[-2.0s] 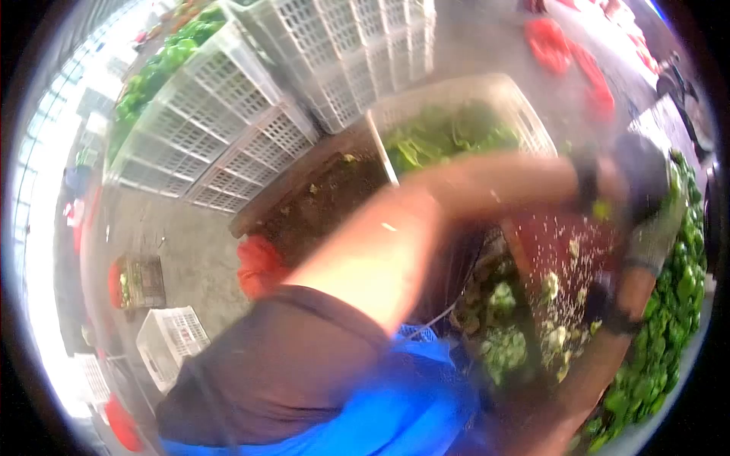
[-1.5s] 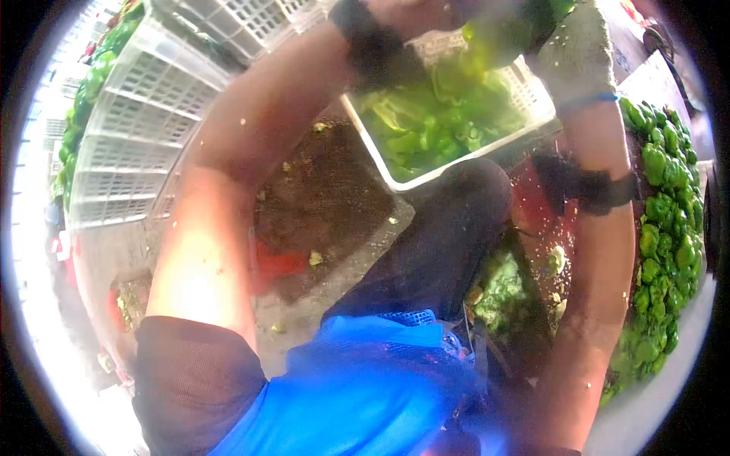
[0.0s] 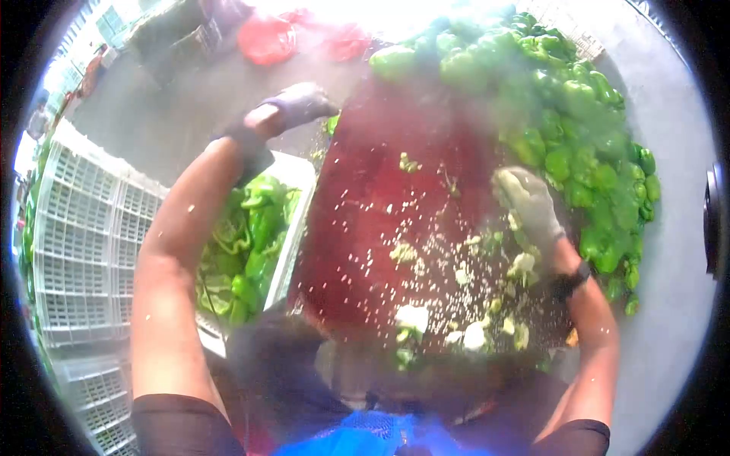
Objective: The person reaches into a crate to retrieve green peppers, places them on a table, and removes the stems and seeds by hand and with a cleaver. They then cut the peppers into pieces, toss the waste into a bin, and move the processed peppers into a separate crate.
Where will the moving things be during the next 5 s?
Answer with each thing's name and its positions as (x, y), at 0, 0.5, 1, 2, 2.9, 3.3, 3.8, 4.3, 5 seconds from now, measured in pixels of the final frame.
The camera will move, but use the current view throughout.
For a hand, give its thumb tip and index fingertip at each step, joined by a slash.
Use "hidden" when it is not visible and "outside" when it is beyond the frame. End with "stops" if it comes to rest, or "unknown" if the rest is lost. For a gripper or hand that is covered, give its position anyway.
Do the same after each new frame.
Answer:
small green pepper piece: (394, 62) (407, 55) (458, 151) (501, 292) (499, 266) (496, 278) (496, 278) (496, 278) hidden
split green pepper: hidden (447, 51) (501, 163) (532, 272) (542, 316) (541, 306) (546, 296) (542, 308) (567, 305)
left hand: (339, 112)/(336, 108) (408, 77)/(401, 72) (458, 165)/(453, 140) (496, 265)/(486, 254) (477, 254)/(476, 258) (539, 312)/(545, 258) (546, 291)/(538, 248) (533, 305)/(547, 274) (534, 256)/(528, 223)
right hand: (503, 167)/(497, 166) (444, 61)/(450, 55) (500, 146)/(503, 139) (522, 295)/(531, 262) (565, 307)/(563, 288) (553, 299)/(554, 280) (554, 299)/(548, 281) (540, 317)/(546, 297) (578, 305)/(585, 285)

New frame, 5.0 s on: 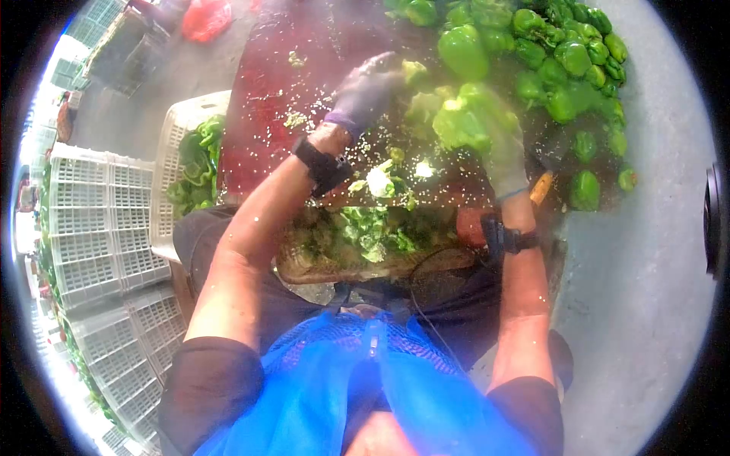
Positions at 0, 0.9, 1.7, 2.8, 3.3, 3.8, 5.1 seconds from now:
split green pepper: (465, 120) (421, 116) (190, 152) hidden hidden hidden hidden
glossy green pepper half: hidden hidden hidden hidden (491, 18) (474, 115) (437, 118)
left hand: (394, 76)/(383, 53) (355, 110)/(353, 100) (195, 161)/(198, 157) (466, 18)/(469, 16) (493, 16)/(488, 15) (461, 109)/(474, 102) (396, 116)/(412, 67)
right hand: (480, 117)/(481, 94) (429, 117)/(425, 99) (177, 147)/(173, 131) (495, 115)/(479, 116) (520, 124)/(503, 120) (513, 101)/(479, 92) (468, 105)/(448, 97)

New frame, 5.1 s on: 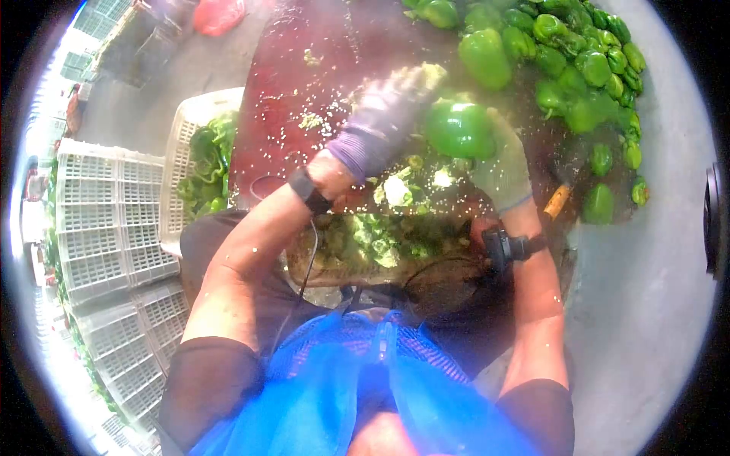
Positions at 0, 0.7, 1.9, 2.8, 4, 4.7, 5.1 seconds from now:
glossy green pepper half: (461, 129) (442, 131) (311, 95) hidden hidden hidden hidden
large green bell pepper: (485, 58) (485, 58) (485, 58) (485, 58) (491, 68) (487, 124) (466, 121)
pile of pale pepper cores: (420, 90) (420, 90) (420, 90) (445, 108) (411, 244) stops
left hand: (417, 123)/(436, 73) (409, 124)/(410, 113) (285, 116)/(278, 113) (412, 93)/(412, 69) (511, 66)/(498, 39) (485, 97)/(490, 81) (442, 107)/(452, 91)
right hand: (493, 118)/(472, 107) (485, 118)/(475, 107) (486, 117)/(476, 115) (466, 94)/(469, 77) (517, 153)/(504, 142) (491, 139)/(509, 113) (482, 135)/(499, 110)

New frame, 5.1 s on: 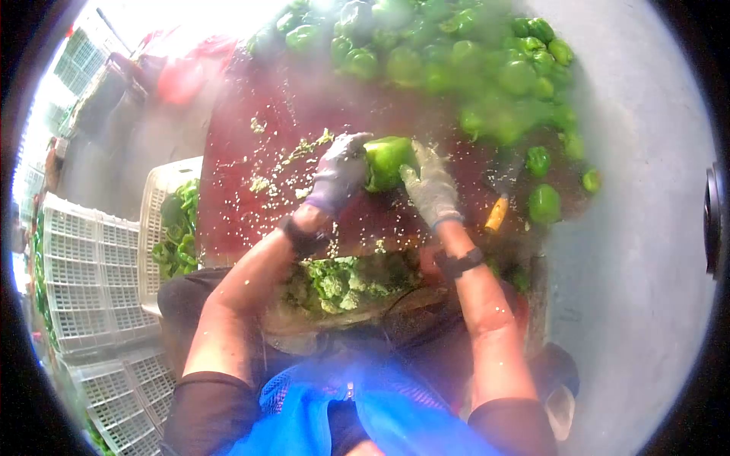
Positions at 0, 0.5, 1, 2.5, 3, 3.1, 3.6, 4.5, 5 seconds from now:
cleaver with yellow handle: (503, 188) (503, 188) (498, 189) (383, 253) (388, 265) (384, 266) (381, 236) (422, 167) (437, 147)
large green bell pepper: (389, 162) (362, 170) (364, 180) (341, 217) (349, 214) (354, 207) (349, 171) (311, 129) (317, 115)
left hand: (362, 153)/(369, 138) (299, 287)/(325, 272) (376, 154)/(339, 118) (343, 239)/(313, 188) (344, 237)/(323, 206) (345, 234)/(328, 209) (351, 180)/(329, 148) (292, 104)/(302, 108) (365, 62)/(367, 47)
right hand: (405, 170)/(419, 144) (427, 167)/(431, 158) (489, 201)/(506, 212) (376, 277)/(385, 256) (366, 256)/(372, 266) (359, 252)/(366, 261) (359, 216)/(364, 220) (418, 163)/(408, 171) (432, 158)/(425, 166)

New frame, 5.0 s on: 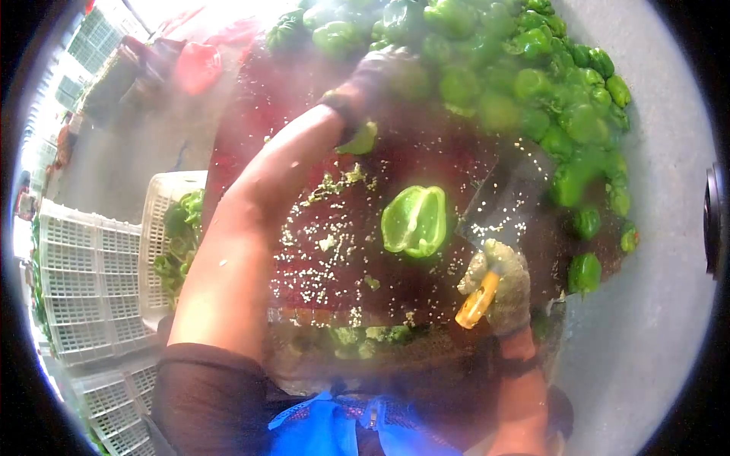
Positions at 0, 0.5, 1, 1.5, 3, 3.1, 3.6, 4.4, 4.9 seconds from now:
cleaver with yellow handle: (498, 222) (521, 226) (426, 251) (379, 277) (590, 275) (604, 267) (607, 263) (510, 271) (507, 261)
green bell pepper: (407, 80) (415, 123) (354, 213) (340, 236) (345, 200) stops
small green bell pepper: hidden hidden hidden hidden (549, 184) (541, 171) (529, 200) (466, 247) (462, 241)
left hand: (414, 82)/(418, 61) (413, 131)/(403, 114) (359, 223)/(341, 187) (338, 246)/(328, 215) (525, 188)/(506, 171) (546, 174)/(524, 164) (535, 204)/(525, 179) (451, 268)/(454, 220) (453, 265)/(448, 221)
right hand: (494, 243)/(483, 254) (511, 248)/(499, 245) (419, 280)/(418, 270) (371, 295)/(386, 281) (584, 275)/(573, 280) (593, 275)/(580, 282) (593, 278)/(582, 282) (500, 292)/(497, 299) (499, 280)/(499, 287)

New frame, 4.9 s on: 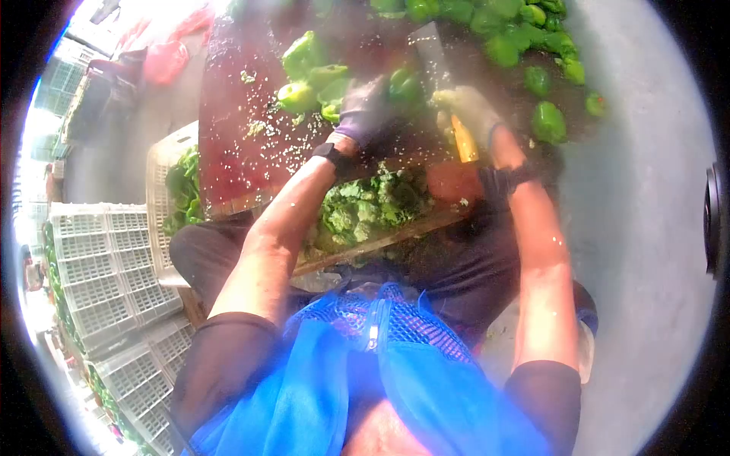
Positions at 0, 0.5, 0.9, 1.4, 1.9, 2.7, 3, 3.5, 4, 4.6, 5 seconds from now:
cleaver with yellow handle: (437, 80) (419, 103) (383, 81) (469, 71) (559, 85) (449, 65) (431, 96) (437, 80) (623, 97) (627, 112) (553, 59)
small green bell pepper: (405, 89) (397, 96) (349, 64) (373, 55) (349, 50) stops
green bell pepper: hidden hidden (538, 76) (538, 76) (512, 42) (414, 74) (409, 65) (387, 71) (359, 83) stops
round green bell pepper: (549, 122) (549, 122) (549, 122) (549, 122) (549, 122) (549, 122) (549, 122) (549, 122) (549, 122) (507, 86) (448, 63)
left hand: (404, 110)/(390, 78) (393, 116)/(382, 83) (357, 80)/(348, 68) (371, 36)/(359, 20) (506, 51)/(504, 40) (409, 87)/(398, 56) (415, 73)/(408, 49) (370, 58)/(377, 47) (535, 105)/(523, 88) (517, 100)/(499, 62) (454, 84)/(451, 32)
right hand: (436, 97)/(442, 105) (417, 118)/(418, 126) (381, 98)/(380, 108) (460, 84)/(452, 90) (550, 90)/(537, 96) (444, 85)/(443, 92) (425, 96)/(429, 109) (439, 86)/(434, 98) (606, 97)/(586, 97) (620, 113)/(600, 111) (537, 72)/(529, 81)

